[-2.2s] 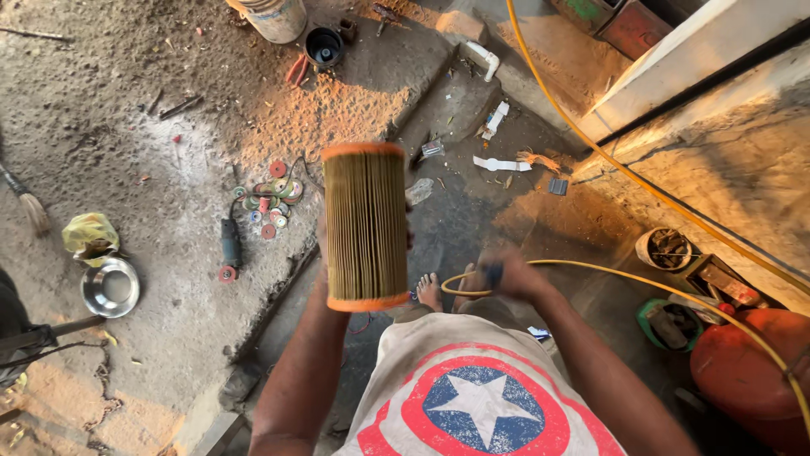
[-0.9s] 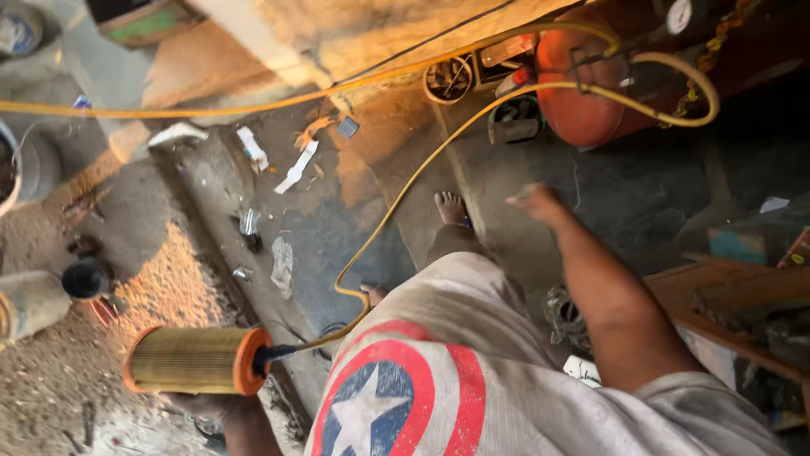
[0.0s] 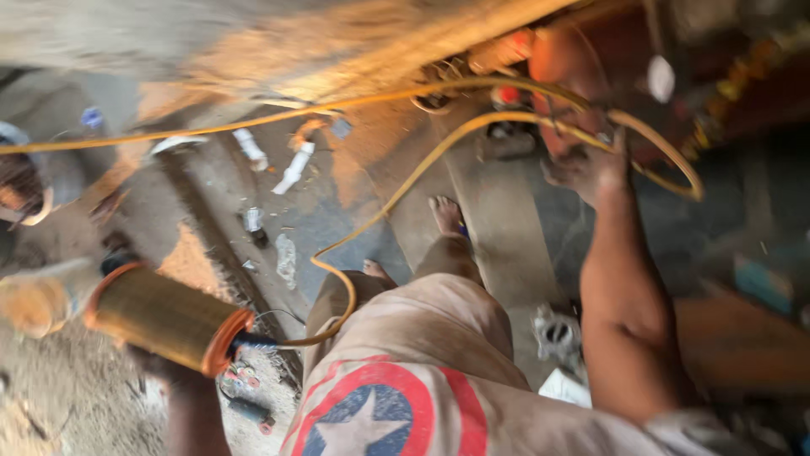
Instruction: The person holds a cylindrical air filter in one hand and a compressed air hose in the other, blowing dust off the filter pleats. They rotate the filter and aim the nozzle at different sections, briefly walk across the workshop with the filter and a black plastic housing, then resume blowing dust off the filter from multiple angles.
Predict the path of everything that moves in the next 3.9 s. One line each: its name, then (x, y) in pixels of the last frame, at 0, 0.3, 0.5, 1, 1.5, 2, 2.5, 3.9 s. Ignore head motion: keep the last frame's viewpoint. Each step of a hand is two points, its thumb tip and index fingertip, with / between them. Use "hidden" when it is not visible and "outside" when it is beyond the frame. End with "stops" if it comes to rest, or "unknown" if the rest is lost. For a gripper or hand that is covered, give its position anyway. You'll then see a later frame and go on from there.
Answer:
cylindrical pleated air filter with orange ends: (168, 319) (174, 328) (173, 314) (85, 450) (176, 441) (173, 428) (1, 445) outside
blue air blow gun with yellow hose: (257, 342) (264, 341) (269, 319) (238, 256) (97, 242) (108, 253) hidden hidden
round black plastic filter housing: (119, 262) (119, 262) (119, 262) (119, 262) (119, 262) (138, 272) (7, 421) outside
left hand: (119, 339)/(147, 295) (120, 356)/(146, 313) (133, 353)/(158, 303) outside outside/(177, 444) (173, 441)/(199, 427) outside/(20, 438) outside
right hand: (628, 120)/(595, 113) (594, 96)/(581, 98) (479, 137)/(487, 133) (252, 267)/(260, 260) (91, 264)/(94, 247) (143, 279)/(142, 269) outside/(12, 398) outside

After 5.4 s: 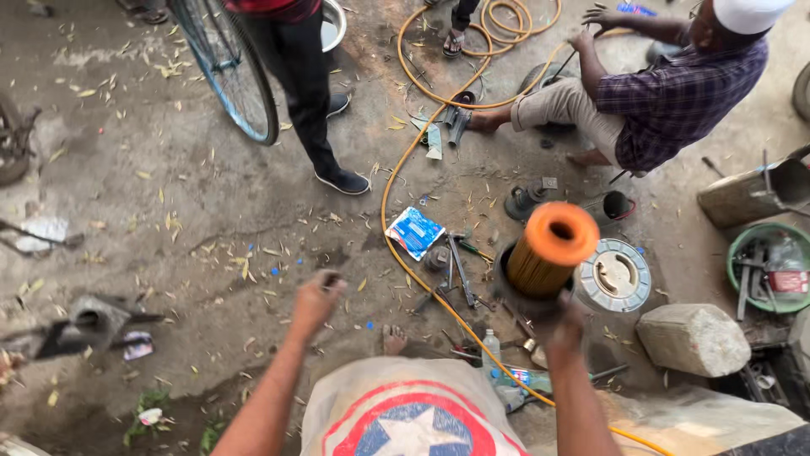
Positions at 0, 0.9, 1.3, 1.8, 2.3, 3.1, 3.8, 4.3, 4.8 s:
cylindrical pleated air filter with orange ends: (551, 251) (639, 80) outside outside outside hidden hidden hidden hidden
cylindrical pleated air filter with orange ends: hidden outside outside outside outside (405, 1) (503, 114) (544, 417) outside
round black plastic filter housing: (532, 281) (604, 52) outside outside outside hidden hidden hidden hidden
round black plastic filter housing: hidden hidden hidden outside outside outside (539, 65) outside outside
left hand: (343, 282)/(337, 273) outside outside outside outside outside (537, 90)/(517, 104) (597, 424)/(588, 431) outside
right hand: (564, 297)/(553, 271) (634, 110)/(621, 103) outside outside outside outside outside (313, 407)/(312, 406) outside

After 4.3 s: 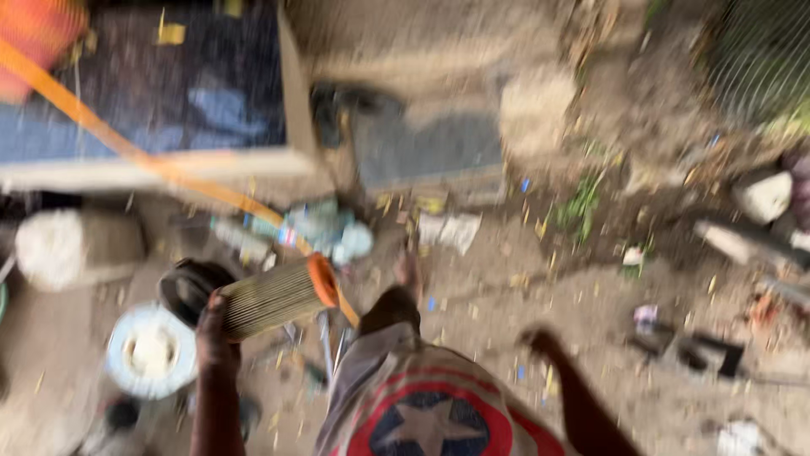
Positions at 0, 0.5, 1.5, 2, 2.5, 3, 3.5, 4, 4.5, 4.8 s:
cylindrical pleated air filter with orange ends: (273, 298) outside outside outside outside outside outside outside outside outside
round black plastic filter housing: (196, 291) outside outside outside outside outside outside stops
left hand: (218, 297)/(229, 281) outside outside outside outside outside outside outside outside outside
right hand: (501, 323)/(502, 320) outside outside outside outside outside outside outside outside outside

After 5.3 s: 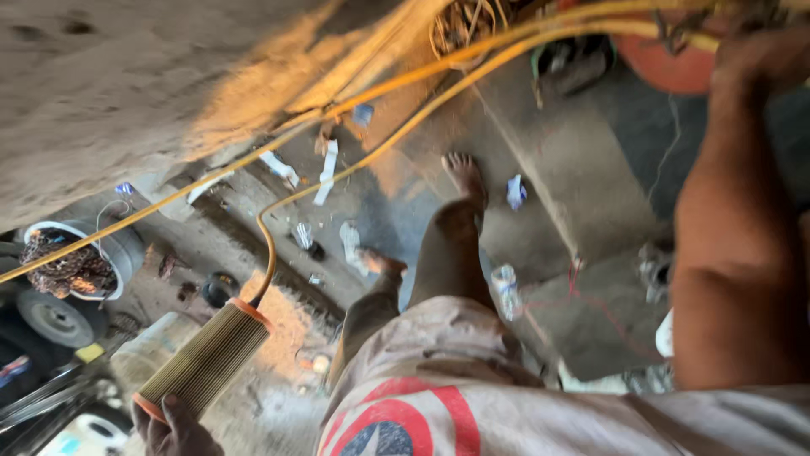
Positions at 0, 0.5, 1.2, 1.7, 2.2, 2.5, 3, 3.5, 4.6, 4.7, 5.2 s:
cylindrical pleated air filter with orange ends: (205, 362) (212, 381) (220, 413) (207, 435) (191, 433) (196, 431) (199, 429) (214, 437) stops
blue air blow gun with yellow hose: hidden hidden (254, 365) (249, 388) (238, 391) (237, 392) (248, 389) (255, 400) (240, 391) (238, 388) (224, 366)
left hand: (165, 396)/(175, 380) (198, 408)/(192, 394) (199, 439)/(215, 413) outside/(198, 434) outside/(187, 434) outside/(187, 433) (186, 454)/(191, 434) outside/(206, 443) outside/(209, 441) (204, 455)/(214, 438) outside/(213, 445)
right hand: (714, 25)/(755, 13) (311, 292)/(274, 263) (263, 373)/(267, 360) (257, 390)/(249, 377) (244, 396)/(241, 382) (241, 399)/(239, 384) (255, 394)/(254, 377) (263, 403)/(259, 389) (251, 397)/(254, 386) (247, 392)/(251, 382) (234, 373)/(237, 361)

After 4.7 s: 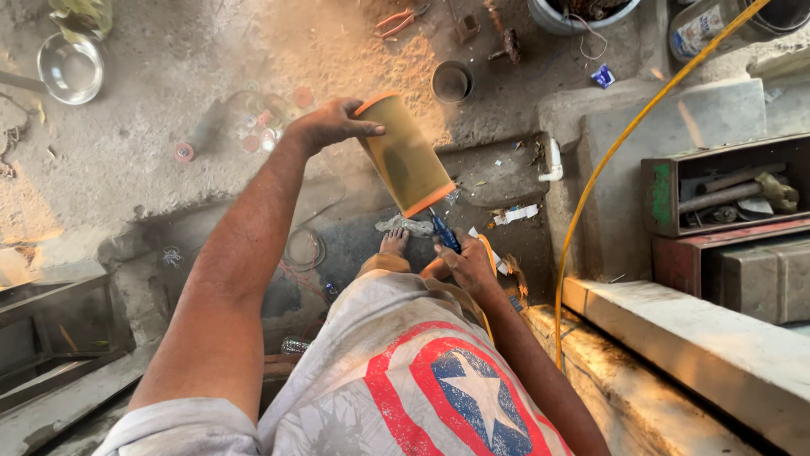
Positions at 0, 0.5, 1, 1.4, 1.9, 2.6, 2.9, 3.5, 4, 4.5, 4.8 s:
cylindrical pleated air filter with orange ends: (404, 156) (403, 151) (431, 166) (393, 120) (369, 78) (366, 58) (354, 52) (378, 71) (360, 65) (351, 63) (366, 67)
blue air blow gun with yellow hose: (445, 234) (481, 248) (475, 222) (464, 209) (436, 185) (431, 162) (428, 169) (429, 151) (427, 169) (427, 177) (423, 162)
left hand: (383, 131)/(378, 116) (380, 110)/(373, 115) (411, 138)/(404, 127) (373, 89)/(369, 86) (339, 11)/(343, 29) (339, 10)/(338, 17) outside/(330, 12) (346, 21)/(355, 25) (337, 13)/(336, 20) (321, 6)/(325, 22) (328, 21)/(339, 16)
right hand: (439, 248)/(441, 246) (474, 263)/(474, 255) (465, 233)/(465, 225) (458, 224)/(457, 217) (430, 197)/(437, 190) (422, 176)/(425, 173) (419, 183)/(423, 174) (416, 158)/(422, 151) (418, 185)/(422, 180) (417, 189)/(422, 179) (417, 175)/(422, 169)

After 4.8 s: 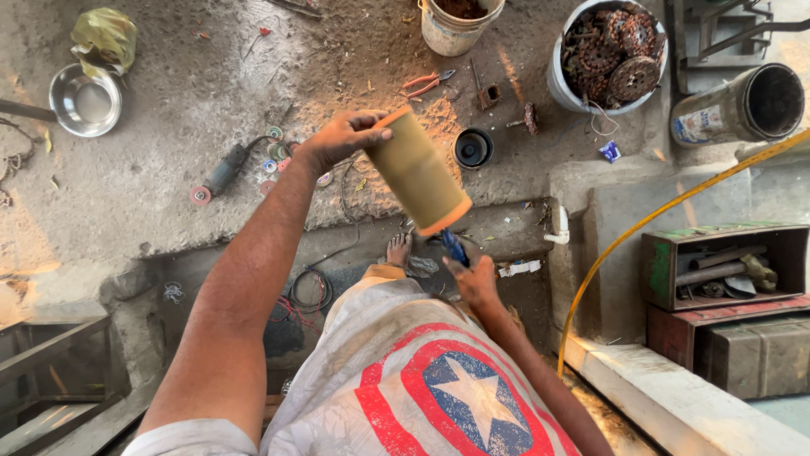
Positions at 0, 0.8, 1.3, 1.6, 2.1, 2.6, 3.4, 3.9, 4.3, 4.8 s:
cylindrical pleated air filter with orange ends: (418, 172) (410, 176) (424, 191) (417, 190) (423, 173) (432, 219) (410, 272) (413, 279) (434, 293) (405, 246)
blue air blow gun with yellow hose: (454, 247) (461, 272) (459, 250) (456, 254) (470, 274) (483, 311) (476, 359) (478, 368) (472, 352) (520, 331)
left hand: (389, 134)/(394, 120) (394, 130)/(386, 129) (407, 158)/(411, 140) (404, 164)/(403, 144) (404, 146)/(403, 132) (411, 181)/(408, 171) (391, 241)/(385, 232) (387, 246)/(381, 243) (416, 264)/(414, 244) (417, 245)/(384, 219)
right hand: (448, 261)/(452, 253) (452, 285)/(454, 278) (448, 258)/(454, 243) (447, 268)/(448, 258) (463, 285)/(470, 272) (478, 320)/(484, 303) (471, 366)/(478, 352) (475, 376)/(482, 361) (469, 360)/(478, 343) (513, 342)/(511, 335)

